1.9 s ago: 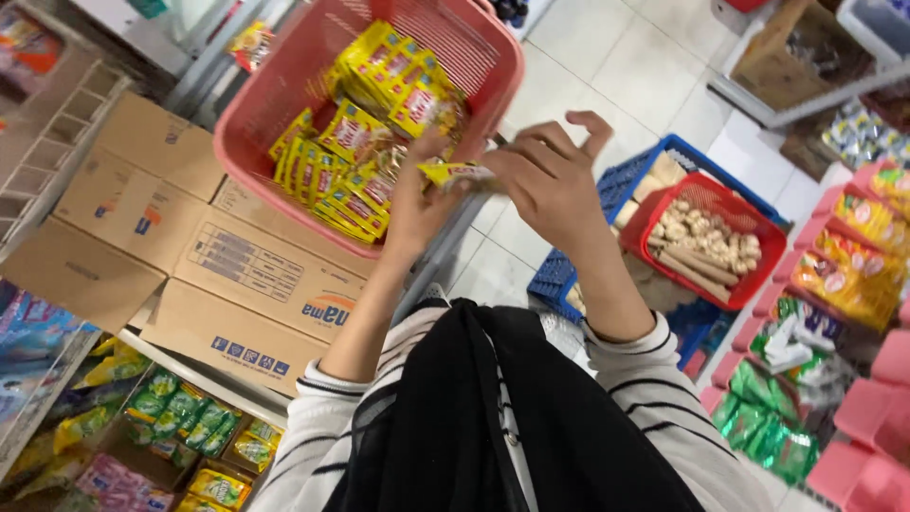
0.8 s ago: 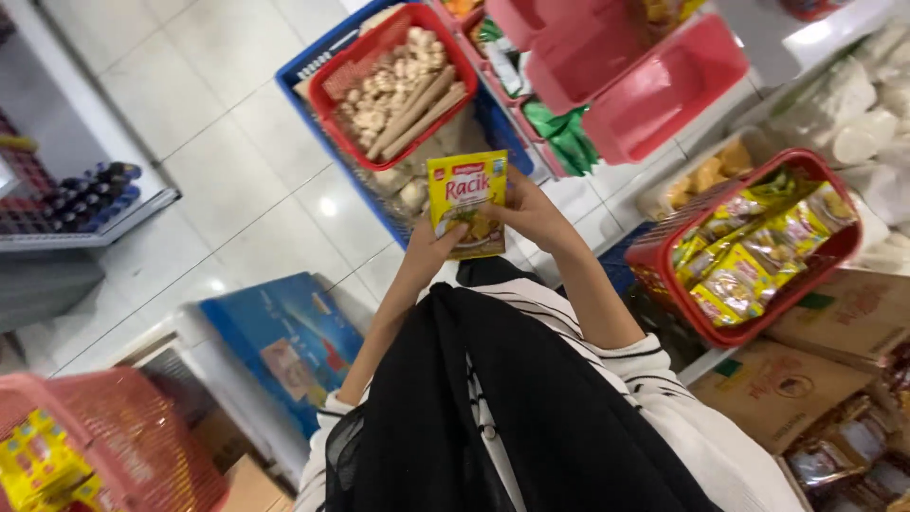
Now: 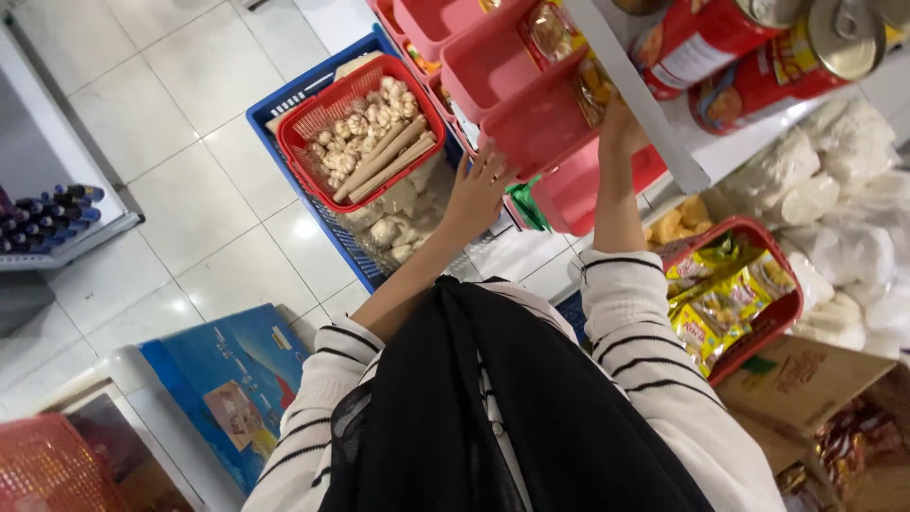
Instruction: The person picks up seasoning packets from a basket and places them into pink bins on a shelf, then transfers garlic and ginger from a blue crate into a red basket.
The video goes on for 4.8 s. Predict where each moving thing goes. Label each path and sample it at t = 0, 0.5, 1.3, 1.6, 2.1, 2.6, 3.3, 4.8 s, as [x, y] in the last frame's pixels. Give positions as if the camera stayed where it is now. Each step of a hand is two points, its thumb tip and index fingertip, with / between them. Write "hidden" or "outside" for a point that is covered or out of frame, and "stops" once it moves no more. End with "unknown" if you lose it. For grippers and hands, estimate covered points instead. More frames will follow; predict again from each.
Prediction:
yellow Racik seasoning packet: outside outside outside outside outside outside [129, 386] [598, 78]
left hand: [499, 195]/[516, 167] [419, 209]/[420, 179] outside outside outside outside [118, 417]/[149, 386] [493, 195]/[505, 163]
right hand: [619, 82]/[637, 82] [490, 169]/[543, 143] outside outside outside outside outside [640, 84]/[654, 73]

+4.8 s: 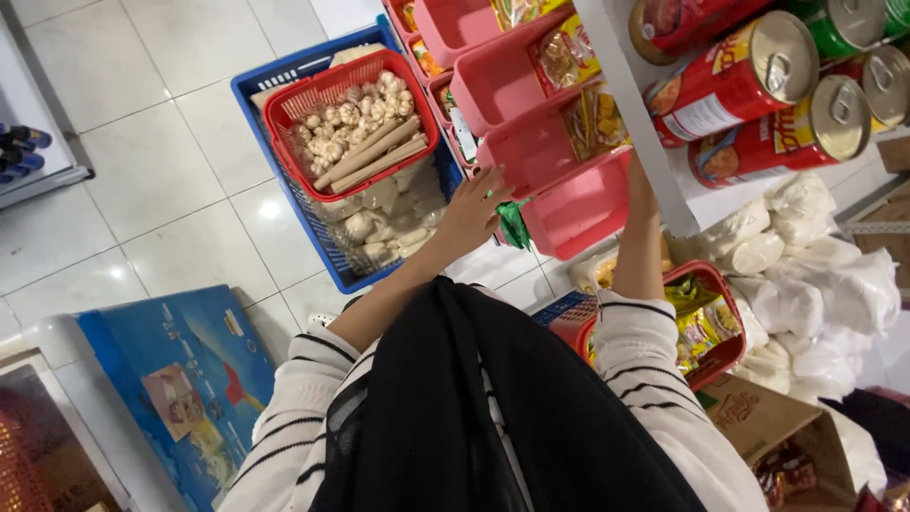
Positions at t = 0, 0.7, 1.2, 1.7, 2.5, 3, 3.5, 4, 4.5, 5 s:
yellow Racik seasoning packet: hidden hidden hidden outside outside outside [143, 292] [403, 179] outside outside
left hand: [494, 216]/[511, 188] [342, 264]/[343, 235] outside outside outside outside [168, 316]/[200, 292] [382, 176]/[402, 174] [479, 138]/[494, 109] [463, 192]/[478, 165]
right hand: [641, 132]/[654, 124] [631, 139]/[654, 132] [105, 380]/[74, 393] outside outside outside [118, 365]/[89, 325] [442, 172]/[430, 151] outside outside

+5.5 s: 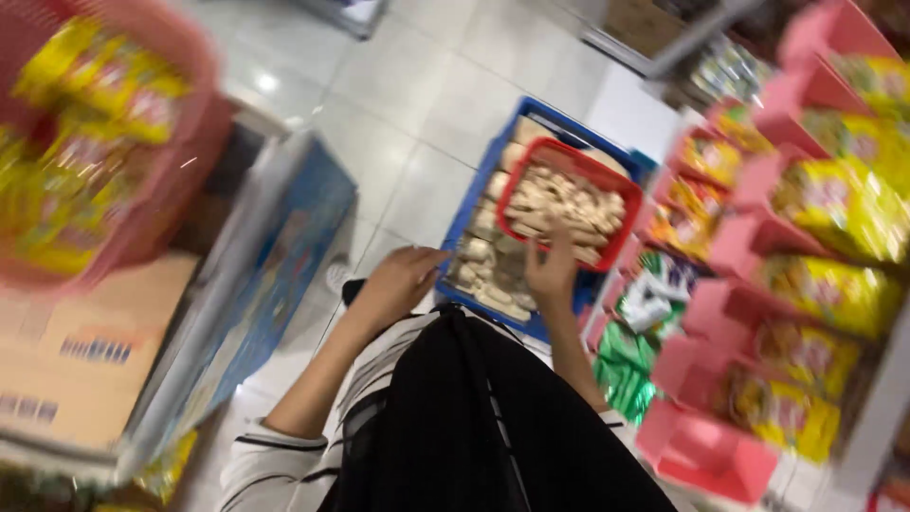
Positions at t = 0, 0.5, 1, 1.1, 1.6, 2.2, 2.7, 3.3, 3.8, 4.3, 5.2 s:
yellow Racik seasoning packet: hidden [79, 150] [79, 150] [79, 150] [32, 157] outside [52, 182] [221, 204] [538, 250] [651, 310] [716, 358]
left hand: [436, 274]/[448, 256] [19, 239]/[4, 216] [27, 218]/[15, 211] [32, 225]/[26, 219] outside outside [4, 261]/[3, 224] [167, 237]/[220, 213] [525, 271]/[551, 262] [642, 323]/[658, 305] [713, 347]/[735, 330]
right hand: [532, 238]/[549, 216] [179, 147]/[157, 134] [169, 187]/[150, 170] [174, 190]/[159, 178] [95, 167]/[91, 158] outside [57, 214]/[35, 189] [167, 306]/[138, 243] [619, 262]/[614, 232] [665, 340]/[681, 323] [719, 378]/[736, 371]

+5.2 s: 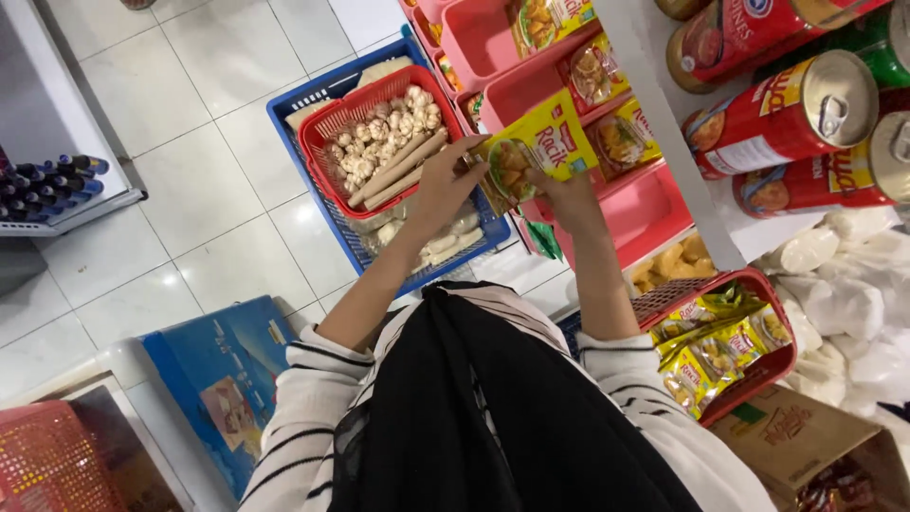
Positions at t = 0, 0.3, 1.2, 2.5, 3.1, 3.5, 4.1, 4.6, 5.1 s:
yellow Racik seasoning packet: [536, 149] [560, 21] [541, 4] stops
yellow Racik seasoning packet: hidden hidden hidden outside outside [35, 463] [264, 296] [369, 213] [413, 170]
left hand: [485, 170]/[483, 137] [472, 130]/[479, 86] [355, 236]/[349, 212] outside outside [57, 489]/[78, 445] [226, 329]/[251, 299] [329, 235]/[334, 216] [361, 180]/[367, 168]
right hand: [534, 172]/[547, 148] [570, 37]/[593, 23] [399, 143]/[396, 125] [0, 460]/outside outside outside [274, 252]/[280, 210] [404, 222]/[401, 202] [417, 200]/[421, 190]

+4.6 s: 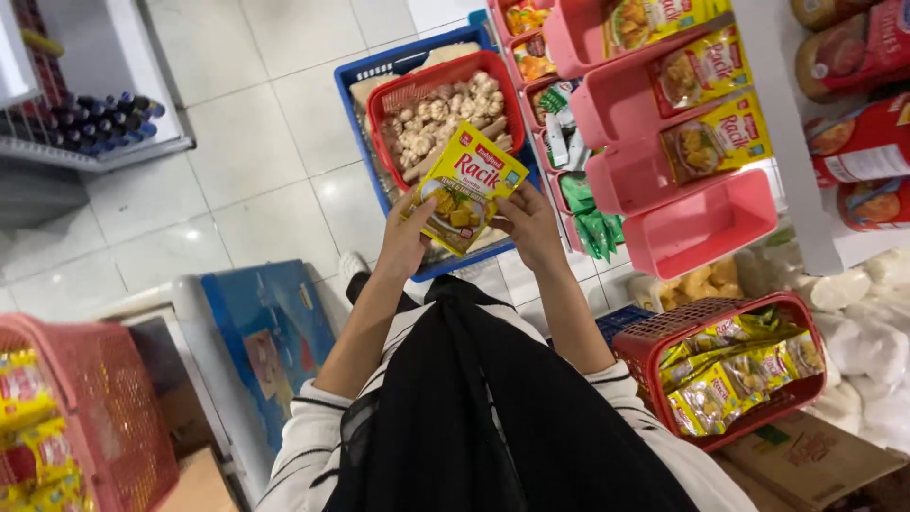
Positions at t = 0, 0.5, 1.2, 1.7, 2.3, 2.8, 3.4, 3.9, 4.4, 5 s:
yellow Racik seasoning packet: [468, 188] [511, 157] [696, 186] [690, 158] [694, 136] stops
yellow Racik seasoning packet: [33, 384] [33, 384] [33, 384] [33, 384] [33, 384] [33, 384] [33, 384] [33, 384] [11, 386] outside
left hand: [430, 203]/[432, 187] [465, 156]/[470, 145] [532, 133]/[549, 126] [592, 216]/[623, 188] [432, 232]/[434, 202] [163, 478]/[145, 466] outside outside outside outside
right hand: [502, 200]/[500, 182] [511, 182]/[513, 174] [677, 199]/[684, 195] [707, 159]/[744, 161] [563, 174]/[588, 153] [231, 415]/[217, 407] [84, 483]/[61, 485] outside [10, 372]/outside outside

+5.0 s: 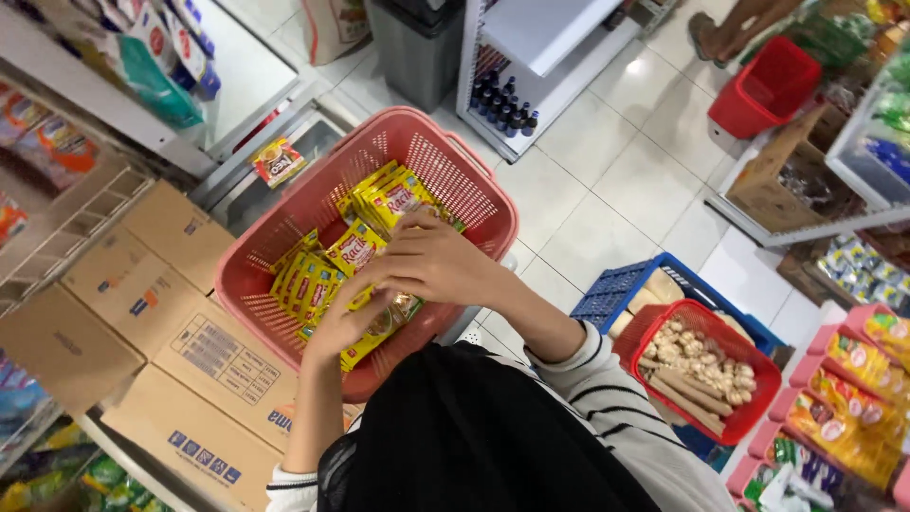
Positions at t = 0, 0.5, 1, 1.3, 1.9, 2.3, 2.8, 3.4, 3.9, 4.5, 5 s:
yellow Racik seasoning packet: [395, 284] [449, 333] [550, 450] outside outside outside outside outside outside hidden hidden
left hand: [388, 301]/[392, 273] [416, 338]/[447, 328] [531, 428]/[545, 418] outside/[599, 493] outside outside outside outside outside [480, 481]/[492, 464] [372, 407]/[376, 386]
right hand: [385, 287]/[374, 275] [411, 396]/[408, 344] [568, 488]/[567, 463] outside outside outside outside outside outside [515, 485]/[511, 470] [426, 410]/[418, 391]

